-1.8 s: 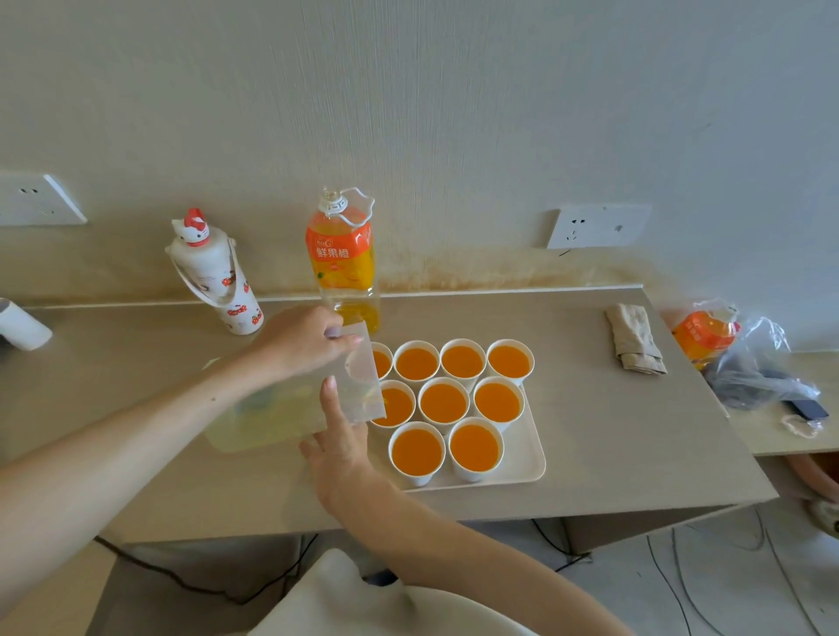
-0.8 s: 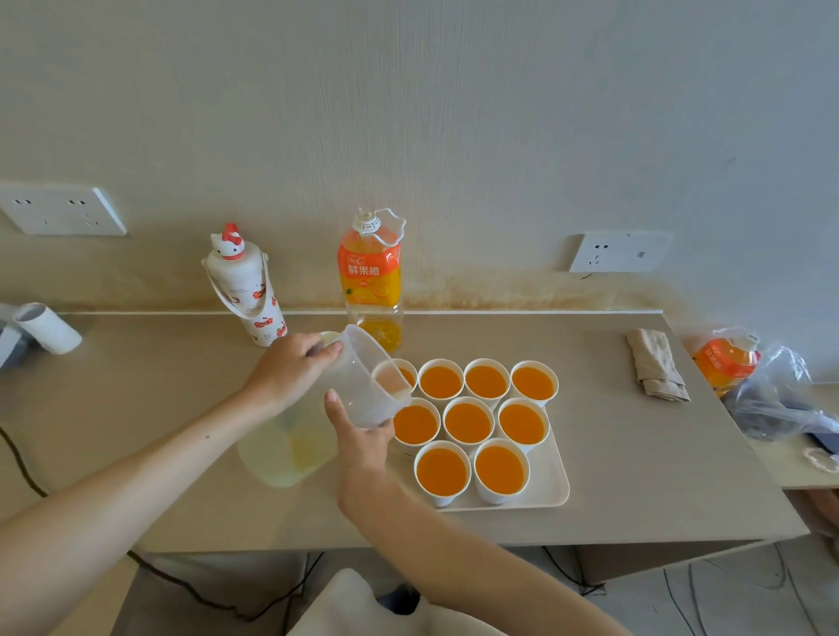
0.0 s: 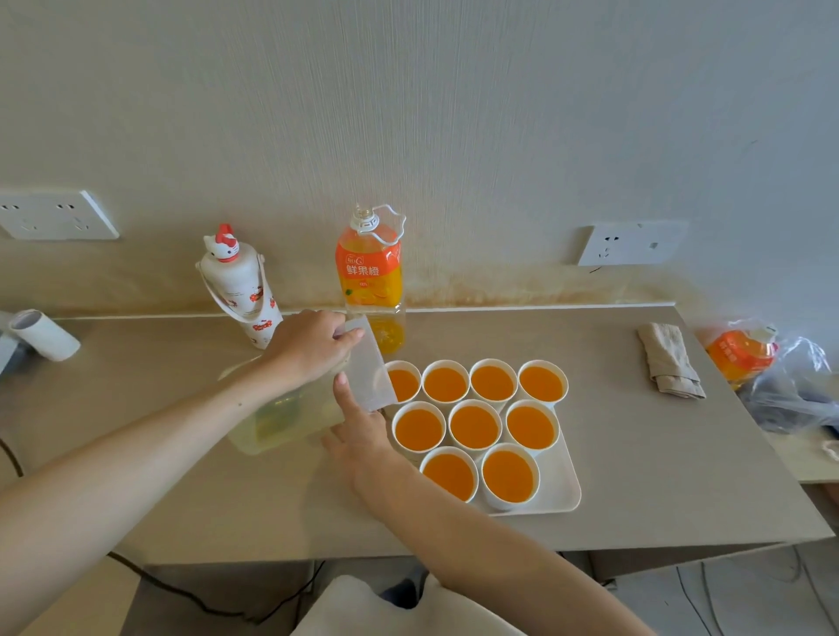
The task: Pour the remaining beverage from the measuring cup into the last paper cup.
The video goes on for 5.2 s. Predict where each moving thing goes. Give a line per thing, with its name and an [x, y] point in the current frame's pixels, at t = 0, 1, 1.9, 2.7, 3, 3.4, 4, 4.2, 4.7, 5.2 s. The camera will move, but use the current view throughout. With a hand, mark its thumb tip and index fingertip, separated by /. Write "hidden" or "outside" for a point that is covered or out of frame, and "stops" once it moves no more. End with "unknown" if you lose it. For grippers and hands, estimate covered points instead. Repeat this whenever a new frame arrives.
translucent plastic measuring jug: [312, 395] [316, 376] [318, 373] [317, 371] [315, 371] [322, 363] [344, 362] [337, 370] [328, 391] [309, 378]
left hand: [358, 322]/[330, 344] [373, 317]/[344, 333] [379, 313]/[348, 329] [381, 314]/[349, 327] [381, 315]/[349, 328] [396, 314]/[366, 325] [421, 318]/[391, 331] [406, 317]/[375, 331] [341, 319]/[318, 343] [283, 313]/[266, 338]
right hand: [323, 364]/[342, 386] [336, 366]/[345, 373] [341, 360]/[348, 366] [343, 358]/[349, 368] [342, 360]/[348, 374] [357, 356]/[354, 366] [382, 353]/[368, 359] [366, 352]/[365, 366] [317, 366]/[348, 377] [326, 397]/[350, 364]

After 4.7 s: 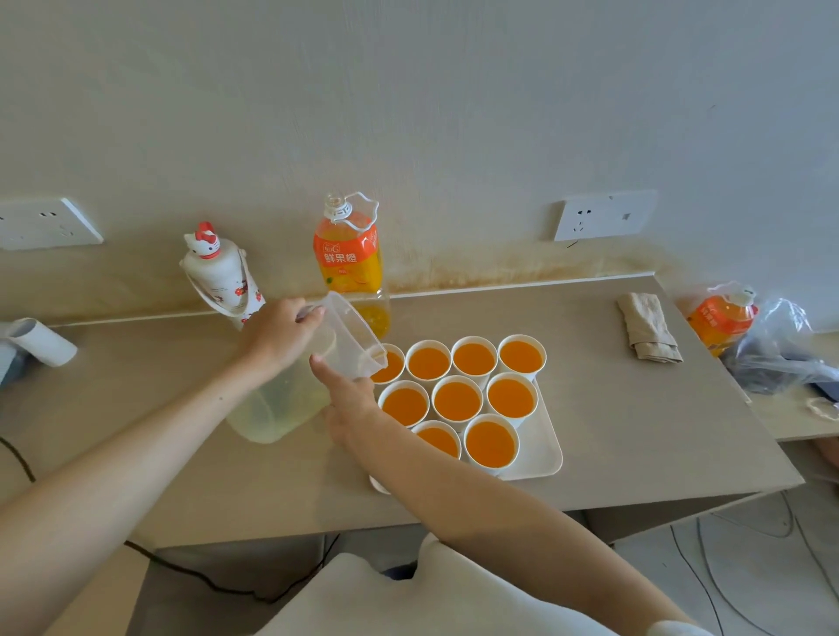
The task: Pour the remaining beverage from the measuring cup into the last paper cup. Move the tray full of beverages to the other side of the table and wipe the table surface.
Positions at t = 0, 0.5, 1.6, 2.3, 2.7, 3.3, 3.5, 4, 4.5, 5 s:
translucent plastic measuring jug: [308, 374] [295, 360] [465, 247] [453, 286] [453, 289] [465, 278] stops
small white bottle cap: [321, 395] [321, 395] [321, 395] [321, 395] [321, 395] [321, 395] [321, 395] [321, 366] [322, 334] [313, 184]
left hand: [317, 305]/[296, 329] [260, 303]/[245, 327] [417, 222]/[424, 232] [415, 268]/[423, 274] [412, 266]/[413, 275] [336, 336]/[335, 350] [311, 385]/[315, 392] [317, 409]/[324, 396] [323, 341]/[322, 330] [318, 186]/[308, 179]
right hand: [295, 350]/[331, 362] [307, 380]/[331, 348] [500, 279]/[511, 231] [501, 296]/[493, 274] [495, 299]/[491, 278] [389, 330]/[381, 325] [363, 346]/[358, 342] [366, 340]/[362, 336] [364, 304]/[362, 282] [339, 236]/[367, 195]

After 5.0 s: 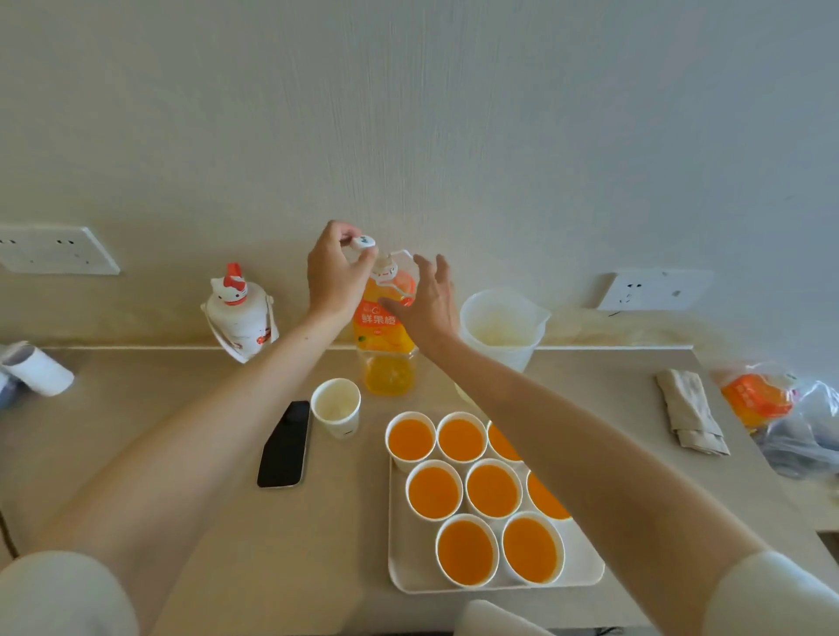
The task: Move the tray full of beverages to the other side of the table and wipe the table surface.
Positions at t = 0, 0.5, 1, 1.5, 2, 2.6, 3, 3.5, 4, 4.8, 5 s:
large orange juice bottle: [385, 325] [383, 325] [383, 325] [382, 325] [381, 323] [381, 324] [377, 322] [366, 324] stops
small white bottle cap: [363, 244] [382, 254] [383, 254] [383, 257] [381, 255] [383, 255] [379, 250] hidden hidden hidden hidden
left hand: [369, 247]/[359, 238] [383, 262]/[381, 245] [389, 265]/[382, 249] [383, 263]/[392, 259] [400, 240]/[386, 241] [386, 260]/[384, 247] [378, 254]/[368, 257] [375, 258]/[359, 261] [369, 252]/[351, 258] [363, 259]/[358, 253] [369, 253]/[350, 255]
right hand: [383, 299]/[417, 256] [372, 298]/[393, 271] [373, 298]/[396, 270] [373, 297]/[395, 268] [374, 294]/[396, 266] [373, 295]/[395, 267] [373, 296]/[394, 270] [344, 290]/[378, 274] stops

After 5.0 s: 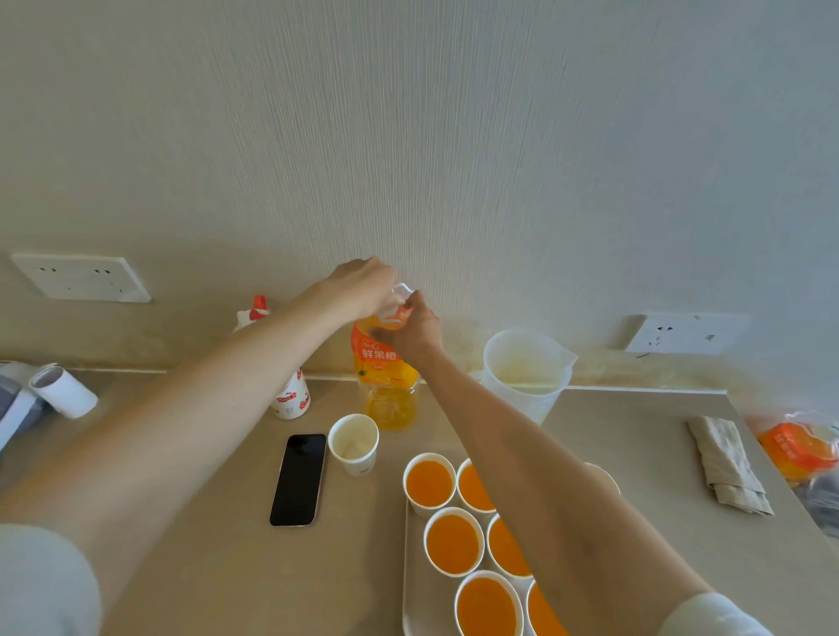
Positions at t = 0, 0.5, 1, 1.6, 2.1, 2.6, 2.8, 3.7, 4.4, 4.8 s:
translucent plastic measuring jug: [526, 375] [526, 375] [526, 375] [526, 375] [526, 375] [526, 375] [526, 375] [503, 385] [471, 387] [469, 384]
large orange juice bottle: [385, 361] [385, 362] [386, 361] [384, 360] [375, 360] [363, 362] stops
small white bottle cap: hidden hidden hidden [390, 292] [375, 294] [359, 296] stops
left hand: [394, 292]/[375, 294] [395, 288]/[381, 290] [393, 290]/[383, 288] [388, 294]/[386, 289] [369, 297]/[369, 281] [350, 312]/[357, 281] [405, 304]/[407, 283] [451, 390]/[451, 383] [436, 417]/[444, 428] [567, 426]/[572, 438]
right hand: [367, 326]/[399, 309] [367, 328]/[399, 309] [367, 328]/[399, 308] [363, 326]/[396, 309] [391, 352]/[418, 310] [392, 363]/[389, 346] [441, 341]/[441, 322] [576, 394]/[559, 383] [560, 410]/[543, 403] [665, 455]/[656, 451]

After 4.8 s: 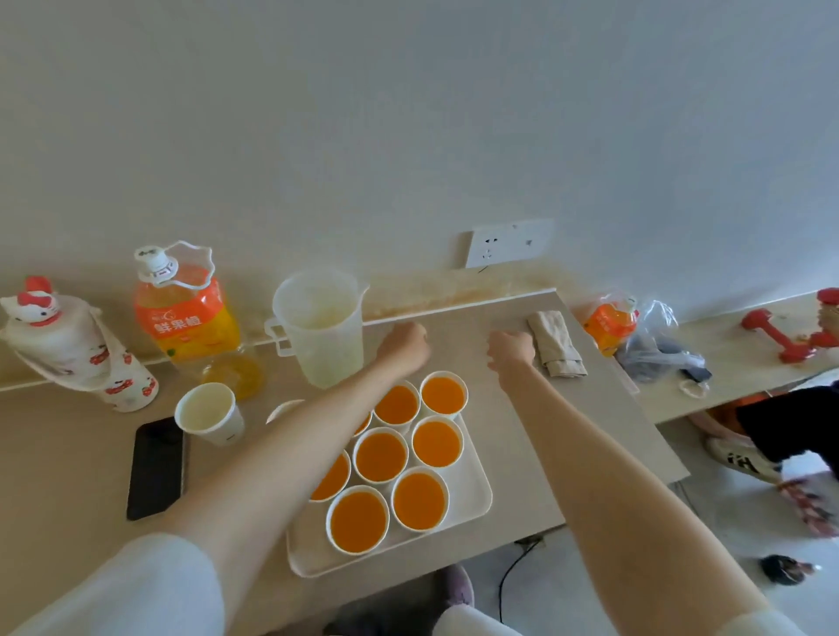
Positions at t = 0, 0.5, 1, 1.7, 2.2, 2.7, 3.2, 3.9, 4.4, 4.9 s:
folded beige cloth: [556, 344] [558, 336] [543, 336] [418, 346] [409, 351] stops
left hand: [416, 344]/[422, 354] [522, 360]/[520, 363] [538, 334]/[527, 357] [410, 315]/[419, 337] [391, 327]/[385, 336] [339, 382]/[351, 387] [252, 519]/[249, 511] [292, 491]/[287, 503] [318, 491]/[296, 504] [318, 493]/[294, 506]
right hand: [497, 349]/[488, 347] [561, 352]/[564, 348] [547, 351]/[549, 351] [435, 334]/[430, 340] [466, 344]/[460, 349] [493, 418]/[490, 424] [493, 462]/[494, 467] [474, 443]/[473, 460] [475, 442]/[477, 444] [477, 438]/[478, 445]

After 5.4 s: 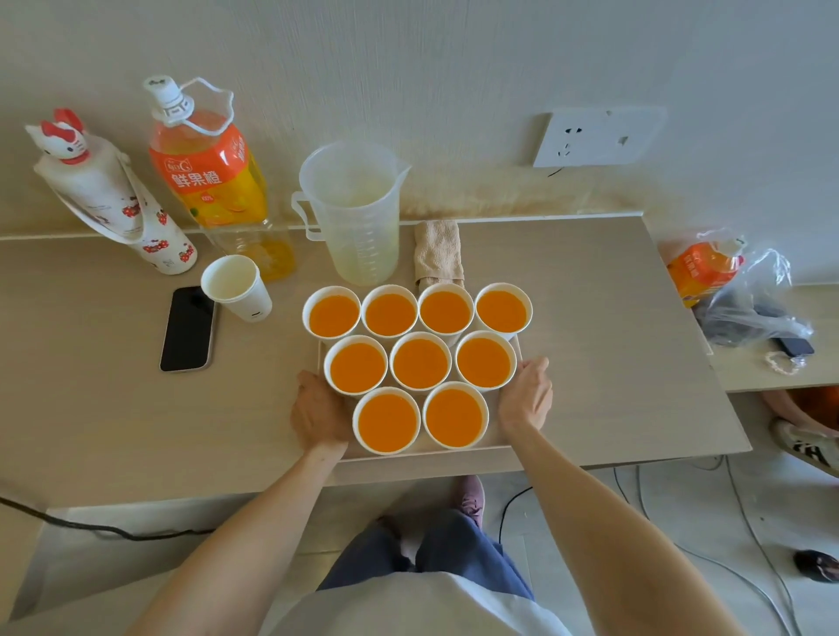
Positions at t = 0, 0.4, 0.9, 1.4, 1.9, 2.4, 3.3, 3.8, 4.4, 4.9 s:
white tray of juice-filled paper cups: [419, 370] [473, 349] [544, 305] [579, 279] [575, 264] [573, 257] [568, 260] stops
left hand: [352, 384]/[324, 389] [399, 363]/[372, 364] [461, 321]/[446, 321] [502, 289]/[490, 292] [504, 281]/[490, 283] [505, 273]/[496, 270] [501, 269]/[492, 272] [498, 268]/[487, 274] [491, 275]/[482, 276] [441, 251]/[428, 243]
right hand: [523, 362]/[523, 369] [582, 349]/[579, 355] [655, 305]/[648, 311] [683, 280]/[670, 288] [669, 260]/[663, 266] [663, 253]/[659, 257] [651, 258]/[648, 261] [650, 260]/[647, 260] [653, 256]/[650, 258] [657, 291]/[657, 287]

